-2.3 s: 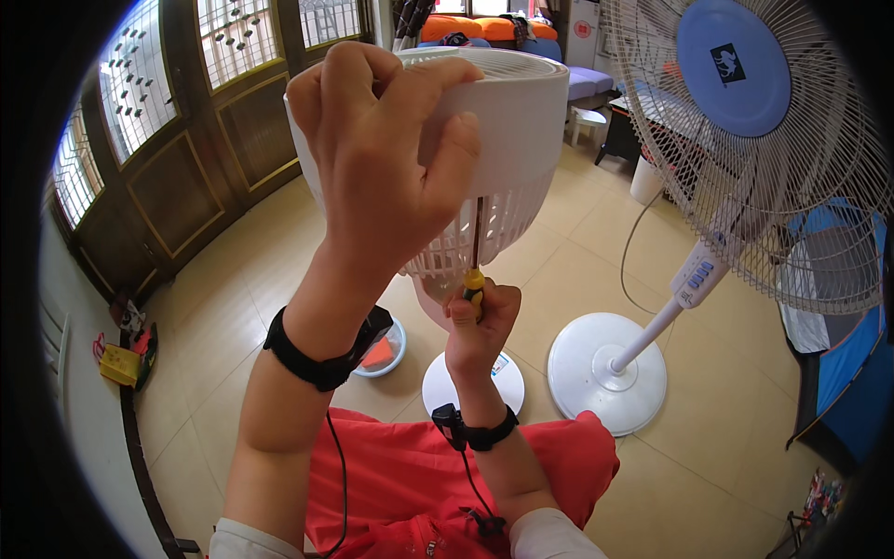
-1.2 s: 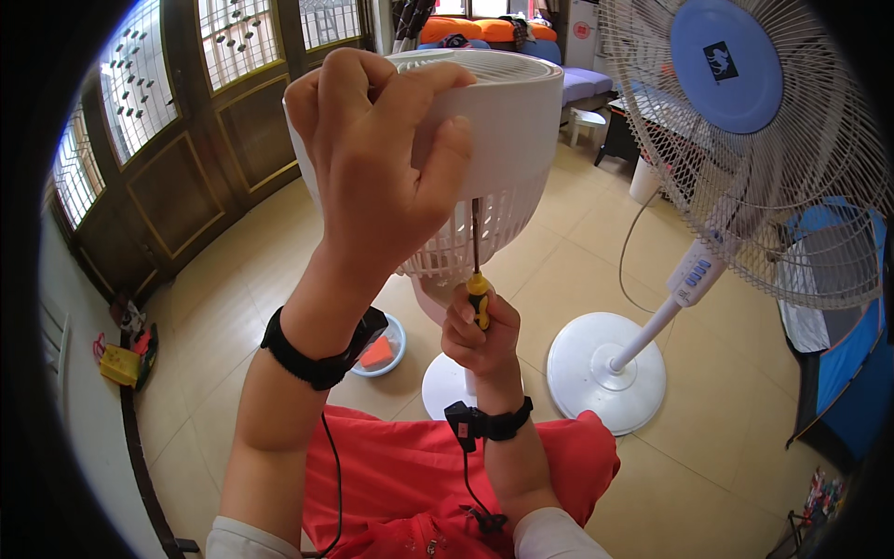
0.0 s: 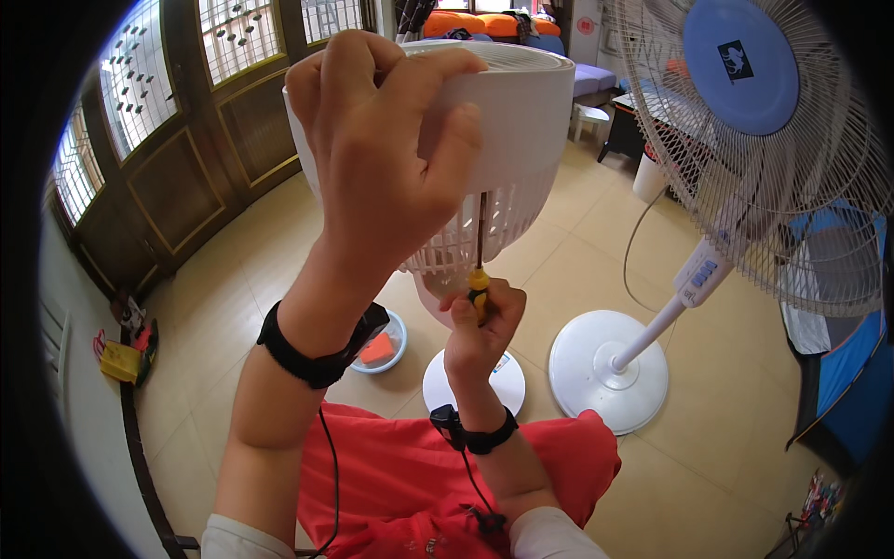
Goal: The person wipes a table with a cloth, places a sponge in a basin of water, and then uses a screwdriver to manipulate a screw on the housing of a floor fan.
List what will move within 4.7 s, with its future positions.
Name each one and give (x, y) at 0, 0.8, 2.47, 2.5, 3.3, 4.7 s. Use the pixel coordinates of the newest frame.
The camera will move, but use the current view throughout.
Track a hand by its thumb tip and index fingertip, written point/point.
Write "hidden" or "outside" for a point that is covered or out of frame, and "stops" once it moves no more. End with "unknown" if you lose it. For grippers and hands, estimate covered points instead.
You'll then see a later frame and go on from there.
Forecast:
right hand: (461, 296)/(485, 288) (499, 290)/(471, 306) (504, 280)/(472, 304) (507, 279)/(471, 300) (462, 299)/(497, 290) (490, 292)/(482, 279)

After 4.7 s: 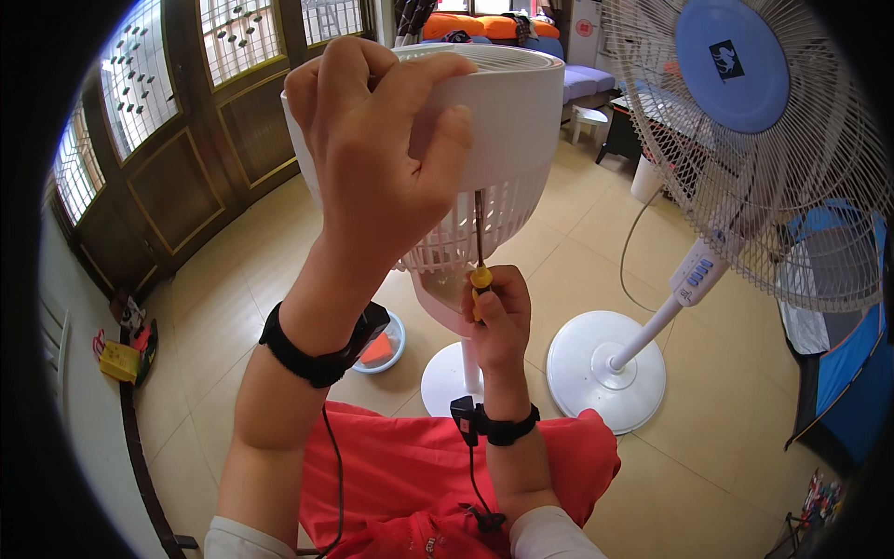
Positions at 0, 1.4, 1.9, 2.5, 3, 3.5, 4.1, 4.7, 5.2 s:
left hand: (448, 112)/(455, 79) (450, 124)/(456, 92) (453, 116)/(459, 85) (456, 116)/(460, 76) (461, 116)/(470, 76) (454, 113)/(466, 70) (465, 116)/(468, 75) (462, 115)/(470, 75) (469, 118)/(479, 78)
right hand: (486, 290)/(478, 278) (496, 279)/(476, 306) (481, 292)/(485, 285) (483, 293)/(481, 281) (496, 272)/(467, 293) (490, 283)/(476, 280) (503, 277)/(468, 286) (470, 296)/(491, 286) (496, 281)/(474, 303)

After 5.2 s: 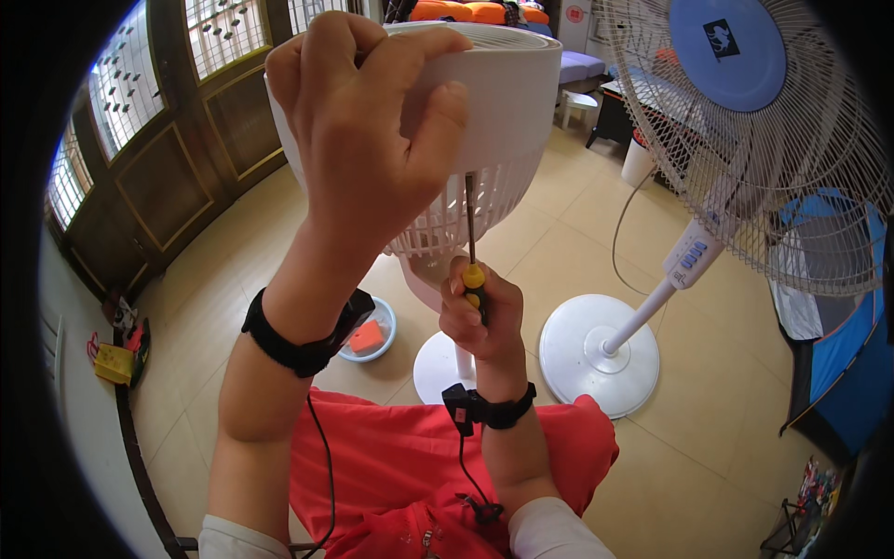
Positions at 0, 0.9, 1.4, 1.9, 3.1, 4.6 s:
yellow and black screwdriver: (474, 268) (473, 257) (476, 258) (481, 266) (498, 268) (517, 302)
white floor fan with drum-shaped head: (447, 177) (445, 174) (423, 168) stops
left hand: (455, 90)/(466, 49) (437, 89)/(458, 39) (362, 279)/(371, 273) (409, 256)/(454, 254) (428, 229)/(475, 218) (377, 260)/(375, 246)
right hand: (487, 263)/(464, 286) (501, 260)/(457, 268) (492, 279)/(465, 276) (488, 286)/(474, 278) (509, 284)/(493, 281) (482, 296)/(486, 300)

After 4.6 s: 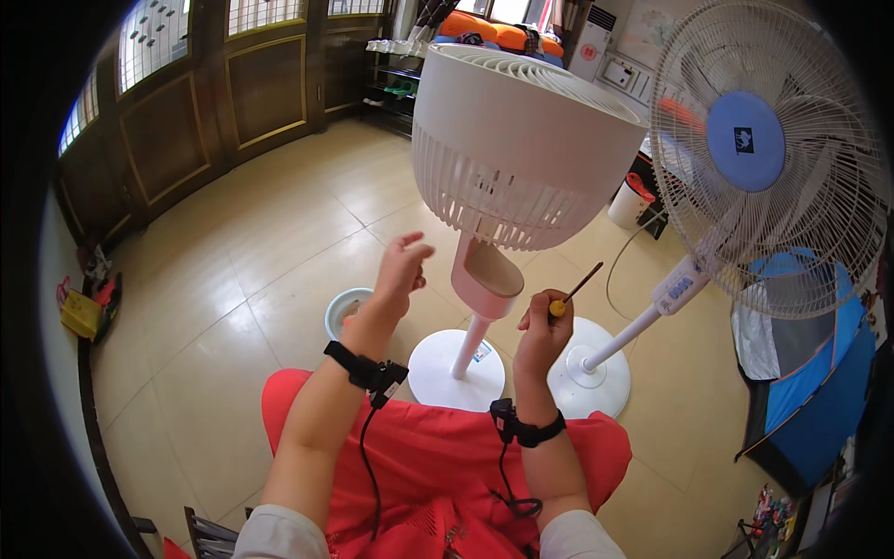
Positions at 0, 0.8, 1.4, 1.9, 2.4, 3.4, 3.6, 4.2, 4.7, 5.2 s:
yellow and black screwdriver: (563, 302) (523, 310) (533, 295) (530, 290) (554, 294) (515, 269) stops
white floor fan with drum-shaped head: (511, 176) (520, 177) (519, 181) (505, 186) (527, 177) (528, 180) (528, 182) (525, 181) (535, 177) (537, 180)
left hand: (430, 250)/(422, 236) (487, 267)/(490, 248) (490, 261)/(490, 242) (488, 267)/(479, 248) (492, 245)/(477, 250) (595, 109)/(583, 101) (596, 109)/(581, 101) (595, 106)/(580, 100) (599, 110)/(588, 108) (598, 116)/(587, 112)
right hand: (536, 293)/(536, 298) (509, 300)/(527, 286) (514, 291)/(527, 272) (515, 289)/(517, 270) (562, 299)/(541, 292) (512, 283)/(498, 290) (512, 282)/(498, 287) (526, 279)/(493, 289) (524, 281)/(494, 292) (499, 280)/(509, 271)

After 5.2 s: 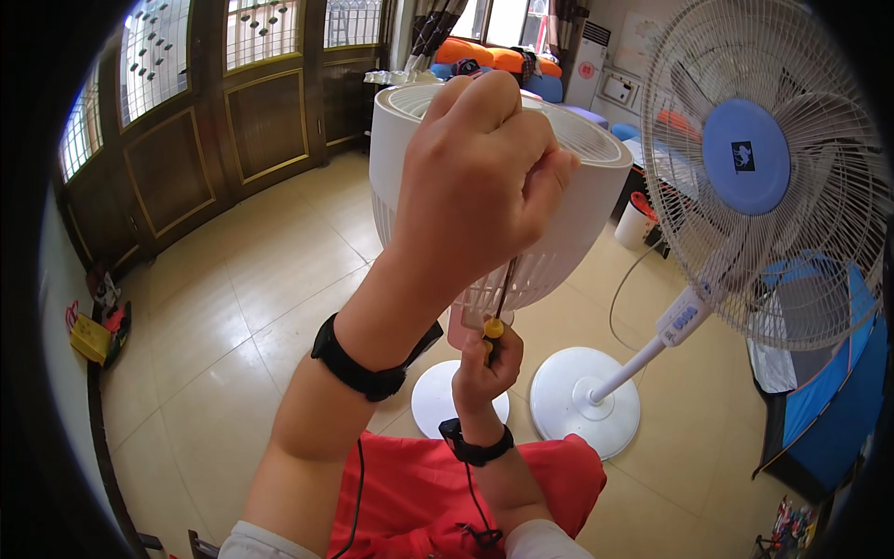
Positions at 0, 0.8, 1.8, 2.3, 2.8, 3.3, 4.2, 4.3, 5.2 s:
left hand: (556, 157)/(540, 155) (550, 153)/(534, 154) (548, 151)/(532, 151) (547, 146)/(532, 151) (546, 146)/(531, 151) (555, 152)/(536, 153) (545, 148)/(531, 150) (545, 148)/(531, 150) (536, 144)/(523, 149)
right hand: (477, 332)/(489, 322) (493, 346)/(482, 334) (504, 326)/(473, 338) (479, 345)/(501, 332) (507, 330)/(477, 346) (504, 340)/(473, 344) (492, 323)/(473, 347) (492, 323)/(473, 347) (501, 330)/(460, 316)

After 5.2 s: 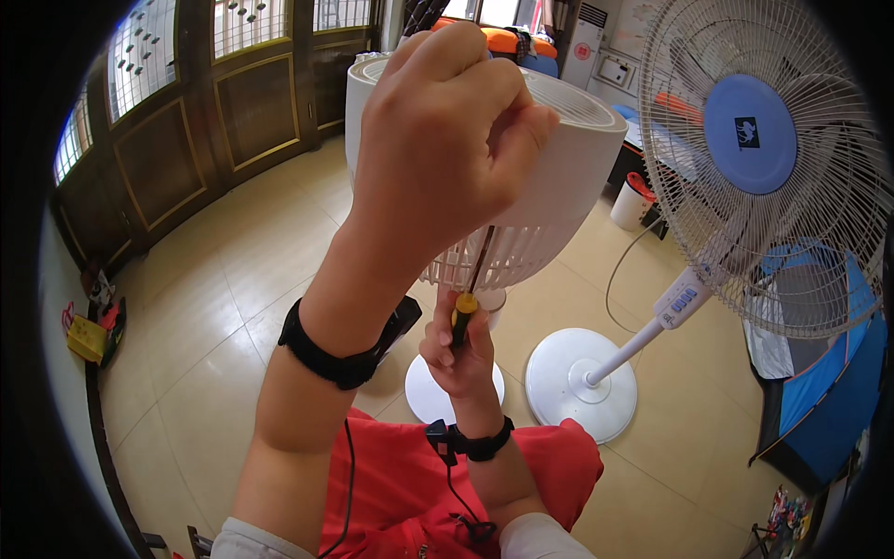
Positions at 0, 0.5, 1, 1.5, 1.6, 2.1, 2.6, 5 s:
left hand: (522, 108)/(508, 113) (522, 107)/(509, 112) (543, 110)/(528, 115) (532, 109)/(515, 114) (527, 107)/(510, 112) (535, 111)/(517, 115) (534, 112)/(520, 114) unknown
right hand: (490, 312)/(447, 298) (490, 303)/(461, 328) (464, 319)/(476, 315) (479, 318)/(449, 310) (485, 309)/(445, 311) (489, 306)/(462, 321) (465, 323)/(475, 311) (478, 323)/(465, 313)

